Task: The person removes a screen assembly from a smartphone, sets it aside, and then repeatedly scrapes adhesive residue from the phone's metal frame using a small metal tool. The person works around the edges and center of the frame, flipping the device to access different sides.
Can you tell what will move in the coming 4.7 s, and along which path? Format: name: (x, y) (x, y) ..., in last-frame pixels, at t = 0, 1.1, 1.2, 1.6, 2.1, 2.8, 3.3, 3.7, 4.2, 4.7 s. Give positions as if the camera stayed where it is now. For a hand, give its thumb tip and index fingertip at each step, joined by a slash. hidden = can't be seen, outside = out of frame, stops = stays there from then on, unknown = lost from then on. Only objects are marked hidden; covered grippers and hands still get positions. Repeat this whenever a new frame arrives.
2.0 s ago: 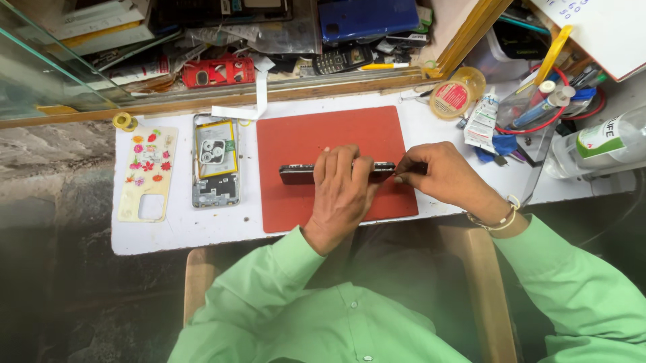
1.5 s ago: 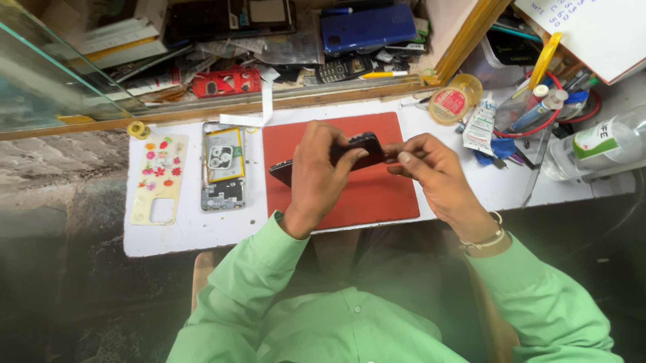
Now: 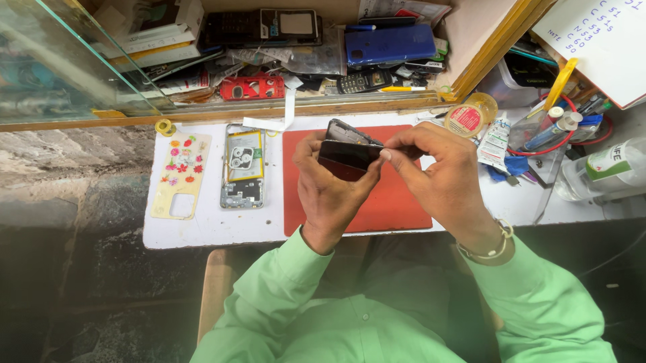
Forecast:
phone metal frame: (351, 138) (354, 143) (353, 141) (353, 145) (354, 141) (352, 147) (347, 157) (344, 163) (336, 165) (330, 162)
phone screen assembly: (348, 155) (352, 156) (352, 158) (353, 158) (354, 155) (351, 157) (345, 166) (341, 172) (329, 177) (322, 176)
small thin metal blade: (378, 147) (383, 151) (380, 151) (384, 156) (385, 151) (380, 159) (370, 167) (361, 182) (354, 185) (349, 189)
left hand: (380, 160)/(320, 140) (383, 164)/(356, 140) (382, 161)/(357, 143) (385, 165)/(358, 156) (383, 164)/(358, 151) (374, 168)/(364, 151) (363, 157)/(353, 161) (354, 167)/(349, 167) (338, 169)/(340, 164) (332, 171)/(332, 154)
right hand: (388, 153)/(392, 147) (390, 153)/(392, 146) (388, 152)/(390, 146) (389, 158)/(391, 153) (395, 154)/(394, 149) (390, 161)/(389, 157) (379, 171)/(377, 166) (368, 189)/(369, 184) (364, 194)/(363, 189) (359, 195)/(361, 192)

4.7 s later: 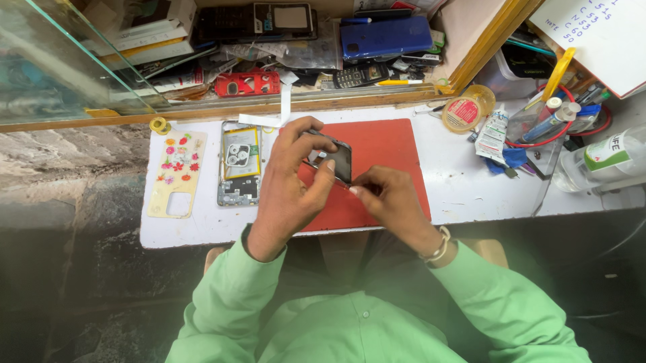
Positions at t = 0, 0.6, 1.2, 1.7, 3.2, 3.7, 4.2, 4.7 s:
phone metal frame: (327, 157) (317, 153) (318, 148) (334, 123) (339, 172) (341, 170) (343, 172) (353, 177)
phone screen assembly: (319, 171) (310, 170) (311, 164) (340, 125) (346, 153) (357, 131) (360, 128) (367, 129)
small thin metal blade: (347, 185) hidden hidden (450, 169) stops
left hand: (329, 167)/(329, 149) (306, 163)/(306, 140) (304, 147)/(299, 134) (352, 147)/(335, 120) (293, 169)/(336, 137) (294, 174)/(315, 135) (293, 179)/(315, 140) (324, 167)/(329, 148)
right hand: (357, 191)/(359, 188) (401, 175)/(403, 170) (434, 170)/(444, 155) (324, 159)/(346, 129) (353, 169)/(342, 142) (378, 127)/(368, 118) (381, 120)/(374, 118) (389, 118)/(380, 113)

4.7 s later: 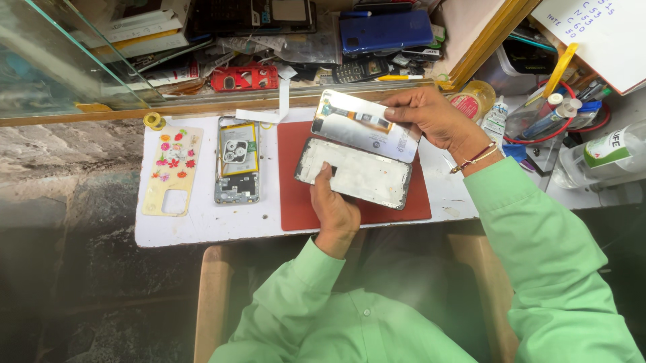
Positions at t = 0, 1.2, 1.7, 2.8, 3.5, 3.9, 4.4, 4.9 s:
phone screen assembly: (366, 125) (406, 126) (398, 158) (371, 131) (373, 131) (375, 130) (382, 117) (382, 122)
left hand: (323, 164)/(328, 144) (328, 169)/(359, 183) (364, 176)/(332, 147) (326, 129)/(332, 117) (324, 128)/(332, 115) (325, 128)/(333, 117) (343, 118)/(338, 105) (342, 122)/(339, 108)
right hand: (389, 114)/(379, 109) (426, 107)/(422, 99) (395, 133)/(390, 126) (383, 122)/(409, 93) (384, 121)/(408, 97) (386, 120)/(409, 94) (400, 103)/(420, 77) (398, 109)/(419, 86)

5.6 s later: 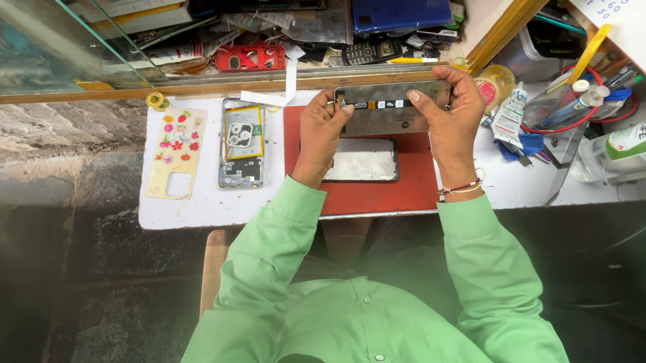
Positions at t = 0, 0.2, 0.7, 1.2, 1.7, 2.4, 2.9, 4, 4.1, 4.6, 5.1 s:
phone screen assembly: (392, 108) (393, 112) (355, 104) (351, 113) (351, 115) (352, 117) (353, 116) (354, 117) (354, 117) (355, 117) (357, 121)
left hand: (351, 107)/(349, 92) (360, 116)/(356, 101) (361, 109)/(350, 94) (353, 117)/(341, 101) (353, 122)/(347, 109) (353, 121)/(344, 106) (352, 121)/(344, 107) (355, 122)/(348, 110) (355, 121)/(349, 110) (353, 121)/(344, 108) (332, 120)/(331, 104)
right hand: (409, 96)/(431, 72) (413, 95)/(432, 59) (413, 72)/(437, 45) (391, 119)/(404, 95) (383, 123)/(408, 92) (390, 124)/(407, 97) (384, 127)/(407, 97) (387, 127)/(409, 98) (388, 127)/(410, 98) (392, 128)/(410, 99) (409, 134)/(415, 106)

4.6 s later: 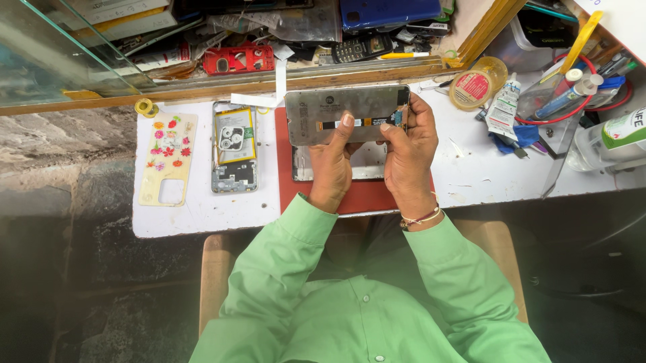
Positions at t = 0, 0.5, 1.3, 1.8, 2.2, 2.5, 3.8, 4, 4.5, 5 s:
phone screen assembly: (347, 115) (350, 120) (523, 180) (483, 126) (520, 136) (503, 130) (506, 119) stops
left hand: (346, 119)/(337, 106) (324, 120)/(323, 102) (304, 145)/(310, 154) (287, 152)/(293, 161) (291, 153)/(298, 161) (291, 151)/(297, 161) (307, 185)/(293, 149) (280, 173)/(274, 152) (314, 194)/(301, 150) (311, 195)/(298, 150)
right hand: (386, 125)/(402, 95) (403, 130)/(407, 102) (537, 226)/(543, 212) (494, 178)/(499, 168) (527, 182)/(527, 177) (510, 176)/(511, 176) (427, 171)/(432, 161) (446, 168)/(449, 157) (432, 185)/(436, 178) (501, 182)/(533, 172)

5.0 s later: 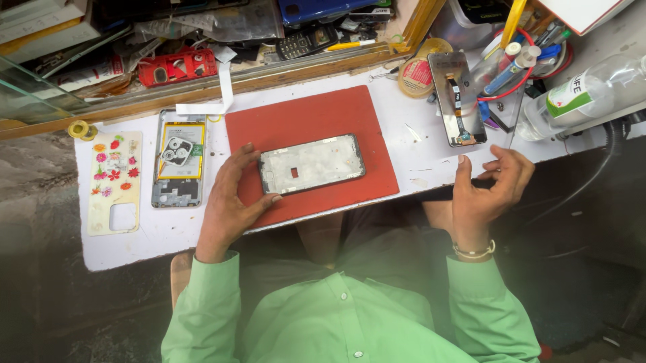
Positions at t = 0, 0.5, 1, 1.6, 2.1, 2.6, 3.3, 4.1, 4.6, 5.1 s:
phone screen assembly: (456, 99) (456, 99) (456, 99) (456, 99) (494, 75) (463, 96) (457, 91) stops
left hand: (277, 199)/(257, 155) (280, 201)/(257, 153) (280, 200)/(258, 153) (279, 200)/(257, 153) (280, 200)/(258, 154) (279, 200)/(257, 153) (281, 201)/(259, 154) (282, 198)/(261, 151) (281, 169)/(267, 144) (281, 170)/(268, 150)
right hand: (462, 160)/(490, 148) (405, 185)/(410, 182) (458, 156)/(477, 136) (466, 141)/(475, 126) (499, 127)/(498, 136) (478, 134)/(478, 139) (445, 162)/(452, 147) (411, 164)/(414, 157) (404, 195)/(410, 182) (358, 175)/(360, 165)

